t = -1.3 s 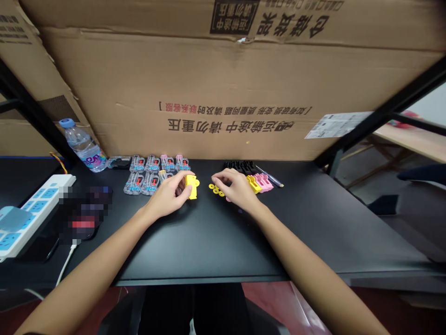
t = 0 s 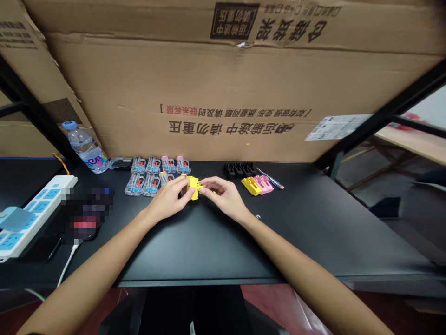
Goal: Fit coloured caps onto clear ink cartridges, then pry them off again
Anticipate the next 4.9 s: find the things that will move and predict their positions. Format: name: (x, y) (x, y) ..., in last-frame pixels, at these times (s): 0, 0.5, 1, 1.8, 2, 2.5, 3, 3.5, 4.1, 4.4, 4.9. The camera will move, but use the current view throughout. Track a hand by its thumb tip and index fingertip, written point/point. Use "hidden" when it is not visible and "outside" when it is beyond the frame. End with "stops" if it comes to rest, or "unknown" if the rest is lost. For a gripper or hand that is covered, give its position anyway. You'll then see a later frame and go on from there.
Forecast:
yellow plastic cap: (193, 188) (195, 191) (196, 193) (196, 193) (196, 194) (199, 195) (202, 191) (201, 195) (199, 192) (202, 194) (207, 190)
small yellow disc: (216, 192) (216, 192) (216, 192) (216, 192) (216, 192) (214, 194) (212, 192) (207, 186) (202, 187) hidden hidden
left hand: (194, 188)/(190, 193) (196, 191)/(189, 198) (197, 193)/(189, 199) (194, 189)/(189, 193) (192, 192)/(188, 193) (196, 195)/(194, 195) (199, 197)/(197, 194) (199, 197)/(197, 200) (197, 195)/(196, 197) (197, 196)/(198, 199) (197, 192)/(195, 189)
right hand: (199, 189)/(199, 187) (199, 190)/(202, 188) (200, 191)/(202, 183) (223, 170)/(221, 171) (220, 181)/(221, 184) (214, 194)/(211, 194) (212, 195)/(207, 196) (210, 185)/(205, 187) (207, 188)/(199, 188) (203, 192)/(200, 192) (208, 185)/(204, 185)

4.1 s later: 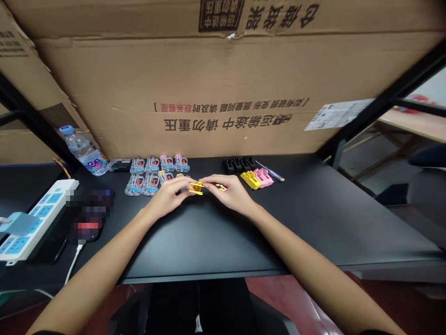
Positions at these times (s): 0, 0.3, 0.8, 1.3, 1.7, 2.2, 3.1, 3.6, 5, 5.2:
clear cartridge with blue and red insert: (183, 185) (183, 185) (183, 185) (183, 185) (191, 187) (193, 184) (194, 178) (195, 179) (195, 179) (194, 183)
yellow plastic cap: (197, 188) (198, 190) (204, 186) (208, 196) (210, 196) (211, 193) (209, 184) stops
left hand: (195, 192)/(194, 194) (196, 192)/(197, 196) (196, 189)/(194, 185) (192, 195)/(186, 169) (190, 196)/(191, 170) (192, 195)/(195, 183) (191, 183)/(188, 164) (193, 184)/(189, 163) (195, 188)/(194, 175) (194, 188)/(195, 181)
right hand: (205, 184)/(198, 184) (201, 188)/(199, 189) (206, 181)/(202, 181) (209, 188)/(204, 191) (207, 179)/(204, 184) (207, 198)/(203, 190) (204, 191)/(198, 171) (202, 192)/(198, 178) (200, 192)/(199, 182) (202, 189)/(199, 181)

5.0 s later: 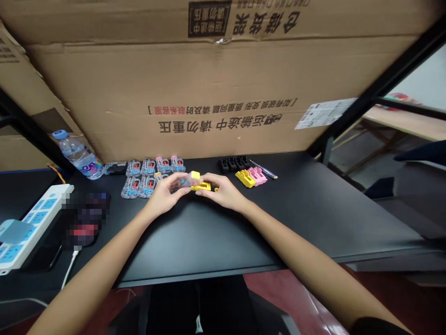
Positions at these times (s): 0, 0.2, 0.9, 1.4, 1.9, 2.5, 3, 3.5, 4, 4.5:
clear cartridge with blue and red insert: (188, 180) (188, 184) (186, 176) (191, 187) (188, 195) (185, 182) (183, 183) (191, 196) (189, 172) (187, 170)
yellow plastic cap: (201, 187) (204, 185) (200, 178) (198, 185) (195, 190) (200, 177) (196, 181) (193, 185) (196, 176) (197, 171)
left hand: (191, 189)/(190, 176) (190, 189)/(190, 182) (186, 179)/(182, 167) (190, 185)/(190, 183) (191, 184)/(184, 193) (185, 175)/(183, 183) (183, 173)/(176, 182) (187, 177)/(187, 191) (188, 178)/(184, 188) (187, 179)/(186, 186)
right hand: (196, 192)/(194, 183) (197, 190)/(195, 182) (199, 181)/(201, 170) (199, 180)/(200, 174) (193, 188)/(193, 181) (201, 175)/(202, 173) (200, 175)/(202, 168) (197, 191)/(189, 183) (196, 182)/(192, 176) (198, 178)/(196, 174)

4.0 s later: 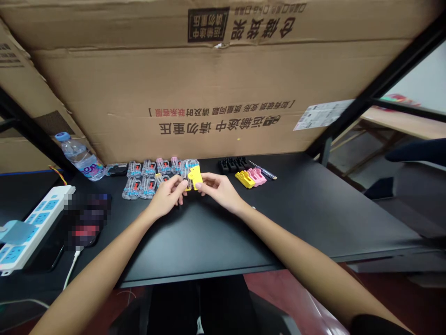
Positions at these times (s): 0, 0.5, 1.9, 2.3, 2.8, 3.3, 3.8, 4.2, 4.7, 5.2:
clear cartridge with blue and red insert: (189, 173) (187, 170) (185, 174) (191, 182) (197, 167) (210, 164) stops
yellow plastic cap: (196, 177) (196, 172) (192, 177) (196, 182) (201, 168) (214, 163) stops
clear cartridge with blue and red insert: (161, 181) (161, 181) (161, 181) (161, 181) (161, 181) (161, 181) (167, 187) (179, 193) stops
left hand: (188, 179)/(184, 188) (187, 180)/(186, 187) (193, 186)/(185, 196) (193, 193)/(187, 204) (192, 199)/(188, 204) (193, 199)/(190, 205) (164, 179)/(165, 183) (183, 191)/(183, 190) (187, 197)/(189, 188) (179, 182)/(183, 180)
right hand: (196, 183)/(192, 177) (198, 179)/(196, 175) (192, 196)/(185, 176) (195, 194)/(190, 184) (200, 183)/(196, 174) (216, 174)/(210, 171) (217, 173)/(211, 170) (215, 176)/(208, 171) (220, 170)/(214, 170) (226, 163)/(220, 163)

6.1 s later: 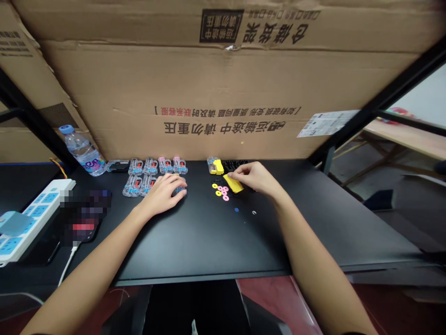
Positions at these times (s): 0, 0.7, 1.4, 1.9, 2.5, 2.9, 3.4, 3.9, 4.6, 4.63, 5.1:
yellow plastic cap: (233, 182) (196, 197) (194, 200) stops
small yellow disc: (219, 194) (219, 194) (208, 192) (200, 191) (196, 194) stops
small yellow disc: (215, 186) (215, 186) (215, 186) (215, 186) (215, 186) (215, 186) (215, 186) (215, 186) (205, 192) (206, 192) (212, 185)
left hand: (186, 191)/(188, 188) (197, 215)/(196, 186) (195, 214)/(195, 193) stops
right hand: (223, 175)/(231, 182) (214, 186)/(215, 189) (209, 198)/(208, 200) (200, 191)/(196, 190) (196, 195)/(193, 193) (193, 196)/(195, 192) (192, 194)/(197, 189) (223, 174)/(217, 174) (206, 191)/(202, 190) (207, 190)/(203, 189) (213, 185)/(211, 181)

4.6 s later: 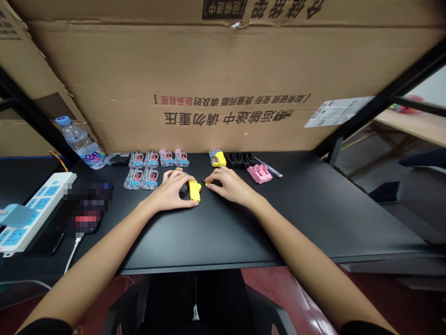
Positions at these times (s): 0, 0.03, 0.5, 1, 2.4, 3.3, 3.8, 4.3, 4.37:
small yellow disc: (207, 184) (208, 184) (214, 177) (206, 187) (201, 188) (198, 191) hidden hidden hidden
left hand: (198, 205)/(196, 185) (197, 205)/(196, 185) (197, 204)/(196, 185) (198, 201)/(197, 182) (195, 188)/(198, 172) (197, 204)/(197, 185) stops
right hand: (208, 183)/(204, 183) (209, 183)/(204, 182) (215, 177)/(213, 174) (207, 187)/(205, 185) (197, 191)/(199, 192) (196, 191)/(197, 189) (194, 192)/(196, 190) stops

